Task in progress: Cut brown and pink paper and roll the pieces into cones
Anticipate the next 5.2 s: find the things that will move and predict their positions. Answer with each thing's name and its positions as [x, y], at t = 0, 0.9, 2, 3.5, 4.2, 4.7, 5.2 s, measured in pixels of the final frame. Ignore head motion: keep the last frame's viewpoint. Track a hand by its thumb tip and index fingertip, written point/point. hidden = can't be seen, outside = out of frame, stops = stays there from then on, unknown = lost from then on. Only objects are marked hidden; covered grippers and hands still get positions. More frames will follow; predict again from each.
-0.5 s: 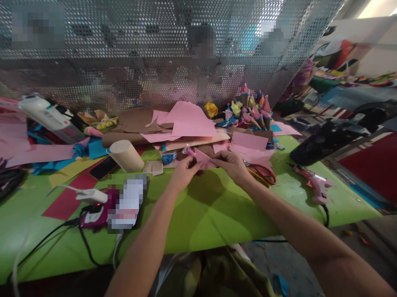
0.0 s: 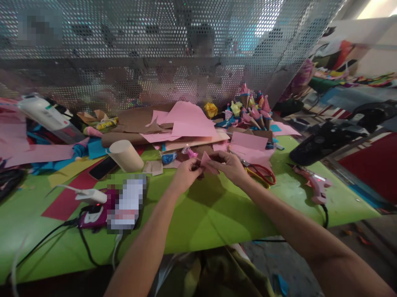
small folded pink paper: [207, 163] [206, 160] [196, 164] hidden hidden hidden [168, 174]
pink paper sheet: [194, 129] [194, 129] [194, 129] [194, 129] [192, 134] [206, 153] [196, 166]
left hand: [208, 167]/[205, 168] [205, 162]/[202, 166] [194, 154]/[192, 156] [175, 162]/[176, 158] [175, 156]/[169, 140] [189, 164]/[194, 164] [216, 193]/[219, 182]
right hand: [207, 162]/[207, 161] [209, 158]/[208, 159] [205, 167]/[207, 171] [208, 158]/[203, 150] [210, 140]/[206, 128] [222, 163]/[220, 149] [226, 178]/[218, 178]

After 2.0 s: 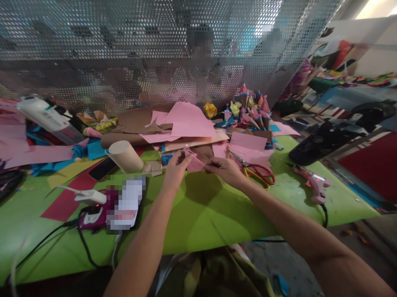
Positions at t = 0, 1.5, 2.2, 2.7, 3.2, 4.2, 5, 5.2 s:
small folded pink paper: [196, 164] hidden hidden hidden [168, 175] stops
pink paper sheet: [193, 129] [193, 129] [193, 134] [206, 153] [196, 166] [198, 199] stops
left hand: [193, 155]/[192, 156] [175, 162]/[175, 158] [174, 157]/[168, 141] [189, 164]/[193, 164] [216, 194]/[219, 182] [211, 239]/[211, 218] [196, 211]/[195, 216] [195, 209]/[195, 214]
right hand: [204, 167]/[206, 172] [208, 158]/[203, 150] [210, 140]/[206, 129] [221, 163]/[219, 150] [226, 179]/[218, 179] [237, 205]/[232, 206] [233, 201]/[224, 193] [235, 206]/[225, 197]

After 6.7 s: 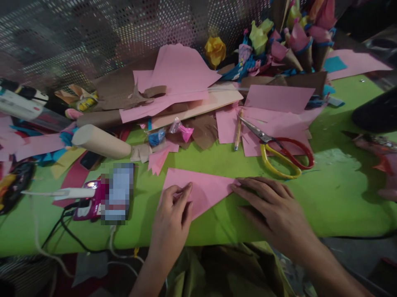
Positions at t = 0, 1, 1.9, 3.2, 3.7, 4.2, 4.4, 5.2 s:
pink paper sheet: [198, 190] [188, 186] [187, 188] [195, 192] [194, 195] [171, 211] [184, 224] [199, 219]
left hand: [188, 203]/[192, 185] [196, 208]/[205, 190] [214, 226]/[216, 201] [196, 250]/[195, 219] [195, 255]/[194, 221] [194, 257]/[196, 232] [172, 236]/[182, 217] [179, 245]/[189, 232]
right hand: [242, 205]/[229, 187] [241, 199]/[230, 186] [239, 206]/[224, 187] [240, 216]/[225, 199] [241, 215]/[226, 194] [212, 243]/[191, 228] [216, 241]/[200, 229] [235, 228]/[217, 220]

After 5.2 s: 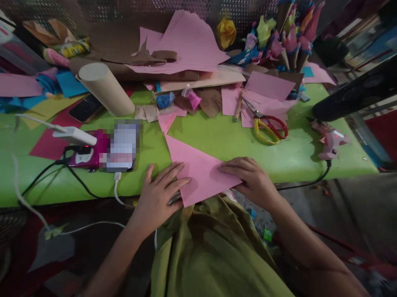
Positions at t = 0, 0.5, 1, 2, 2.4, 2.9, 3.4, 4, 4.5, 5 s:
pink paper sheet: [200, 172] [191, 161] [192, 160] [195, 159] [191, 156] [194, 154] [193, 150] [195, 161] [195, 161] [190, 156]
left hand: [180, 194]/[190, 183] [179, 181]/[185, 181] [178, 172]/[178, 162] [213, 198]/[211, 170] [203, 190]/[209, 170] [199, 172]/[203, 157] [196, 165]/[208, 151] [195, 181]/[204, 178] [192, 183]/[203, 176] [195, 175]/[204, 170]
right hand: [229, 176]/[216, 171] [225, 165]/[220, 168] [220, 160]/[221, 164] [222, 160]/[223, 151] [218, 185]/[205, 170] [226, 179]/[216, 169] [244, 140]/[235, 131] [226, 117]/[217, 111] [208, 136]/[198, 130] [228, 145]/[217, 143]

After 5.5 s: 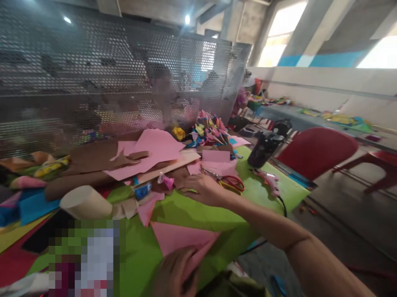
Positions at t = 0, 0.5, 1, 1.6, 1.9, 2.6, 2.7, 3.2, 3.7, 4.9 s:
pink paper sheet: [181, 240] [186, 241] [192, 242] [190, 243] [192, 238] [192, 232] stops
blue utility knife: hidden hidden [228, 148] [240, 172] [247, 210] [255, 227] [256, 230] [253, 234] [252, 236] [247, 247]
right hand: [183, 193]/[176, 191] [231, 154]/[223, 148] [240, 152]/[236, 148] [245, 186]/[242, 170] [254, 218]/[244, 205] [265, 238]/[250, 224] [264, 241]/[249, 226] [264, 246]/[246, 231] [263, 243]/[246, 230] [254, 256]/[237, 237]

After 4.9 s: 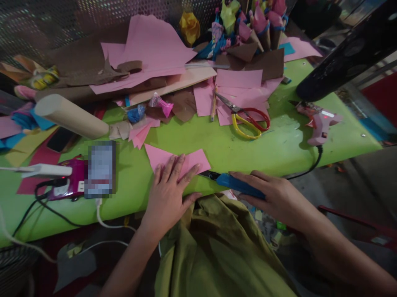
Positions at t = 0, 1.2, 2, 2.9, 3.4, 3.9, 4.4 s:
pink paper sheet: [181, 163] [183, 162] [180, 166] [170, 161] [158, 161] [167, 137] [154, 122]
blue utility knife: [236, 184] [221, 188] [214, 195] [259, 105] [251, 79] [262, 89] [262, 89]
pink paper offcut strip: hidden hidden hidden [189, 160] [176, 152] [191, 97] [226, 69]
left hand: [197, 190]/[199, 164] [196, 187]/[190, 158] [170, 184]/[180, 165] [172, 173]/[176, 152] [166, 153]/[164, 155] [168, 127]/[164, 130] [149, 122]/[152, 121]
right hand: [240, 192]/[229, 174] [227, 197]/[215, 178] [219, 203]/[206, 185] [258, 120]/[258, 96] [243, 85]/[244, 72] [193, 67]/[193, 74] [200, 78]/[196, 82]

